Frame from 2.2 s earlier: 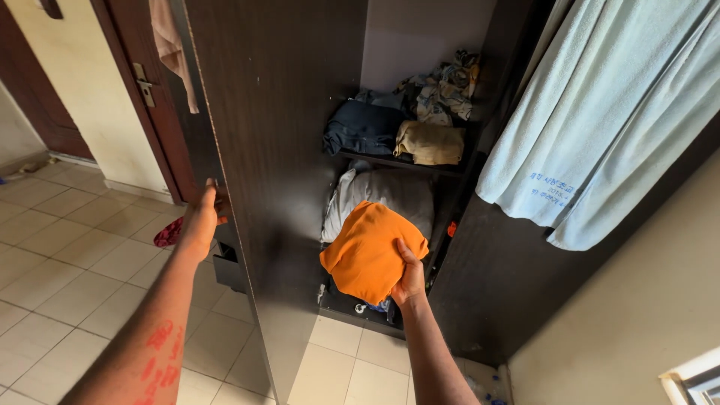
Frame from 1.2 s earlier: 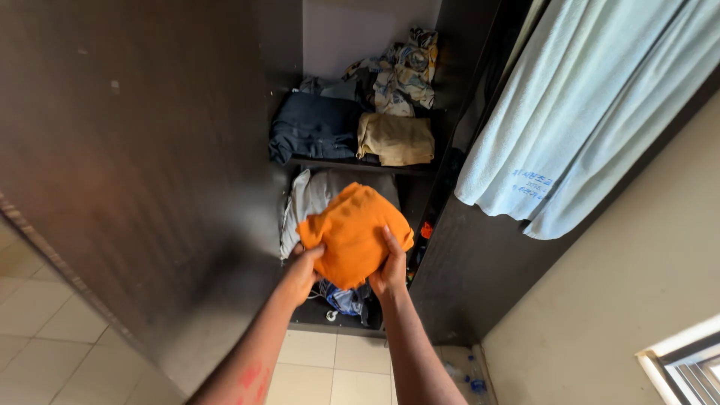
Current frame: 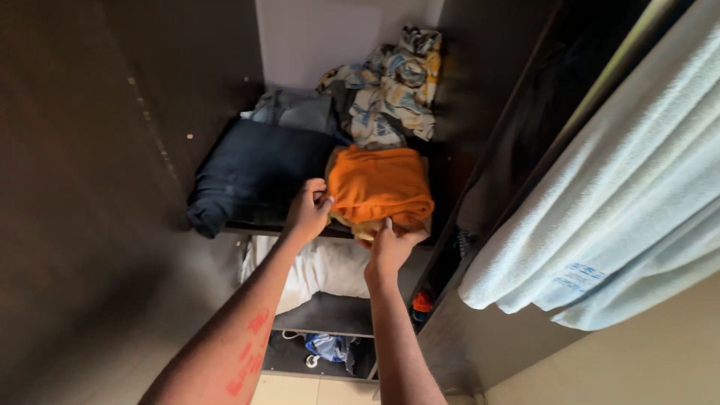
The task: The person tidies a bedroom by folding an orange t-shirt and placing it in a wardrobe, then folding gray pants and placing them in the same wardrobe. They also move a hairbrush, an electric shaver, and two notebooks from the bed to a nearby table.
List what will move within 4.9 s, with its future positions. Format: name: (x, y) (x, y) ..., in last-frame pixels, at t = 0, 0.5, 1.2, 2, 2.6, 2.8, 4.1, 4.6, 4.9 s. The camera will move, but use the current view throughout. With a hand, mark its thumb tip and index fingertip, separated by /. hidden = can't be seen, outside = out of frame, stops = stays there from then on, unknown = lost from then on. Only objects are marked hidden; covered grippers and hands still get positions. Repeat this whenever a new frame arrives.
folded orange t-shirt: (380, 186) (455, 207) (455, 207) hidden hidden hidden hidden hidden hidden
left hand: (331, 196)/(322, 182) (279, 289)/(274, 275) outside unknown
right hand: (386, 221)/(410, 221) (324, 296)/(332, 284) outside outside unknown

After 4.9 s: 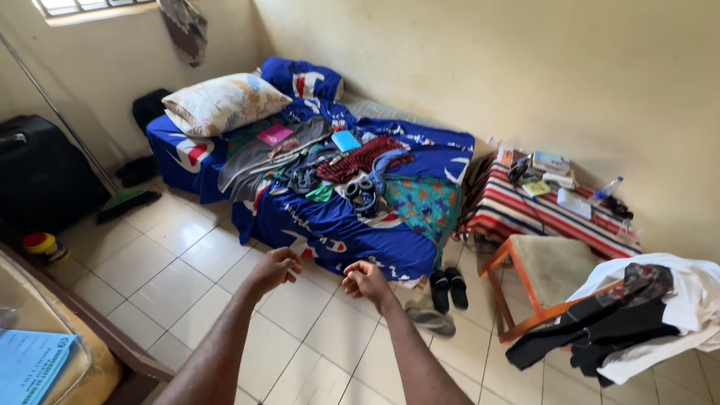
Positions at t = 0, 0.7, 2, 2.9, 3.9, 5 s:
reddish-brown comb: (286, 146) (286, 146) (286, 146) (300, 140) (218, 62) outside
left hand: (291, 261)/(300, 263) (271, 189)/(275, 192) (232, 107)/(236, 110) (242, 99)/(244, 101) (200, 80)/(203, 82) outside
right hand: (351, 273)/(346, 273) (318, 189)/(313, 189) (276, 122)/(273, 123) (280, 150)/(288, 156) (215, 86)/(213, 89) outside

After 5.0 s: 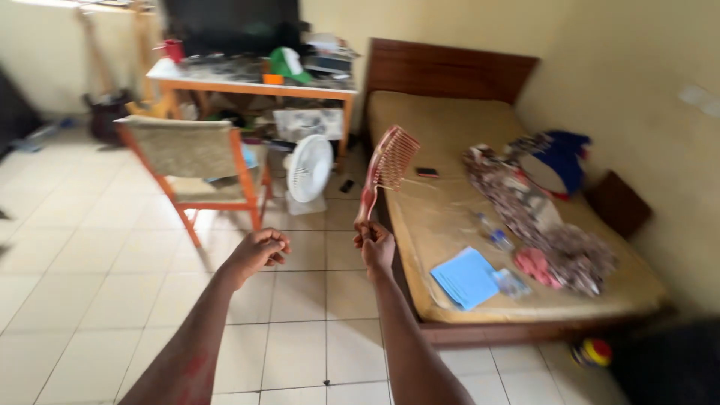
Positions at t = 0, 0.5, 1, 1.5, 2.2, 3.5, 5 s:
reddish-brown comb: (385, 169) (248, 108) (199, 85) (149, 30) (193, 33) (216, 24) hidden
left hand: (282, 243)/(287, 246) (180, 214)/(186, 215) (142, 166)/(148, 168) (82, 95)/(90, 98) (123, 63)/(130, 67) (165, 35)/(169, 38) (180, 275)/(178, 279)
right hand: (363, 226)/(358, 224) (257, 171)/(251, 173) (210, 136)/(202, 139) (169, 82)/(164, 87) (199, 68)/(194, 71) (215, 62)/(227, 61) (170, 381)/(187, 383)

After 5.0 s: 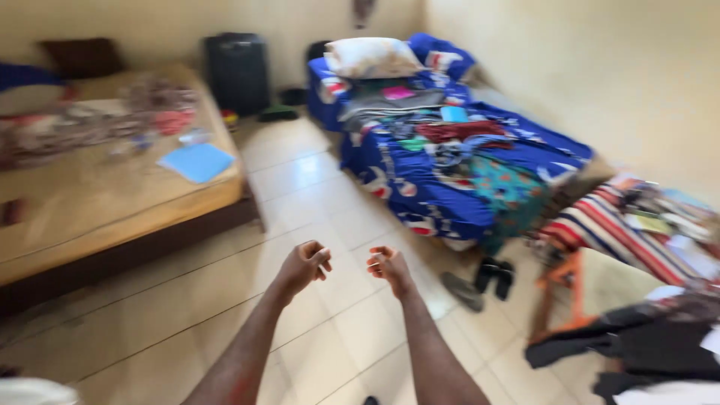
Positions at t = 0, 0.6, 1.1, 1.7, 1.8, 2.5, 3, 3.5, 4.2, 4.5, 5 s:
silver and black electric shaver: hidden hidden (434, 122) (434, 122) (434, 122) (434, 122) (434, 122) (434, 122) (434, 122) (439, 122) (425, 101)
left hand: (329, 254)/(330, 263) (440, 204)/(439, 211) (428, 149)/(427, 155) (413, 111)/(413, 115) (412, 104)/(412, 109) (403, 76)/(403, 81) (404, 65)/(404, 70) (413, 72)/(413, 76) (418, 72)/(417, 76) (421, 70)/(420, 74) (408, 72)/(407, 76)
right hand: (376, 259)/(372, 255) (466, 225)/(462, 223) (457, 184)/(454, 183) (440, 141)/(438, 141) (437, 135)/(435, 136) (427, 107)/(425, 108) (431, 96)/(430, 98) (433, 105)/(433, 107) (429, 123)/(429, 127) (429, 126)/(431, 130) (419, 104)/(418, 108)

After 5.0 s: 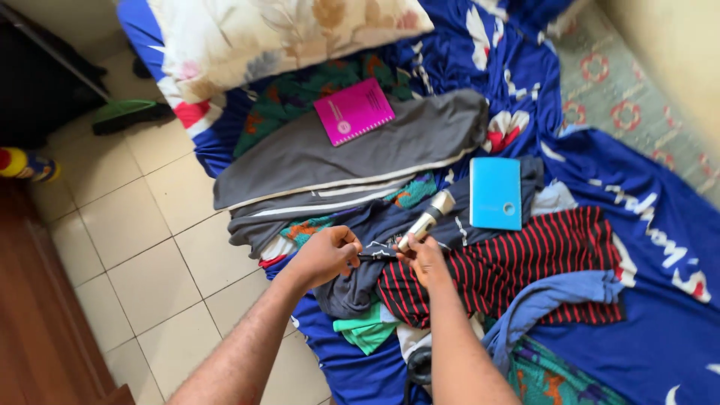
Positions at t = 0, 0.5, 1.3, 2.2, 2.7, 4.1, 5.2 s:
silver and black electric shaver: (426, 220) (280, 221) outside outside hidden hidden hidden
left hand: (358, 248)/(357, 253) (265, 265)/(268, 267) outside outside unknown
right hand: (410, 235)/(408, 235) (275, 259)/(280, 226) outside outside unknown

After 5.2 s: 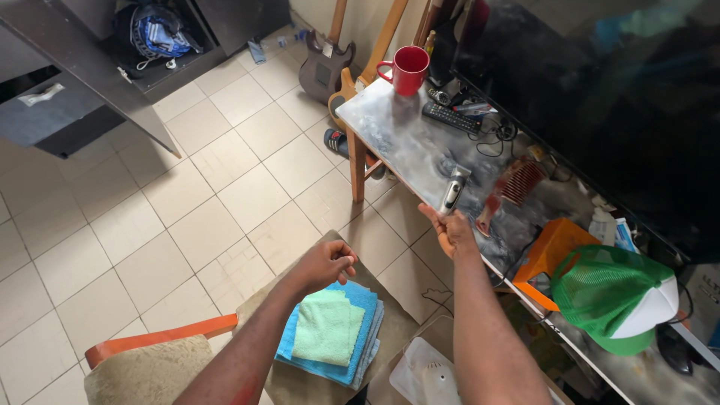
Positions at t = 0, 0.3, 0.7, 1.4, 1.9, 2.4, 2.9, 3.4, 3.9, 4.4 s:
left hand: (351, 259)/(352, 264) (348, 278)/(349, 280) (331, 291)/(334, 293) outside outside unknown
right hand: (439, 213)/(437, 208) (442, 221)/(443, 216) (422, 221)/(422, 219) outside outside unknown

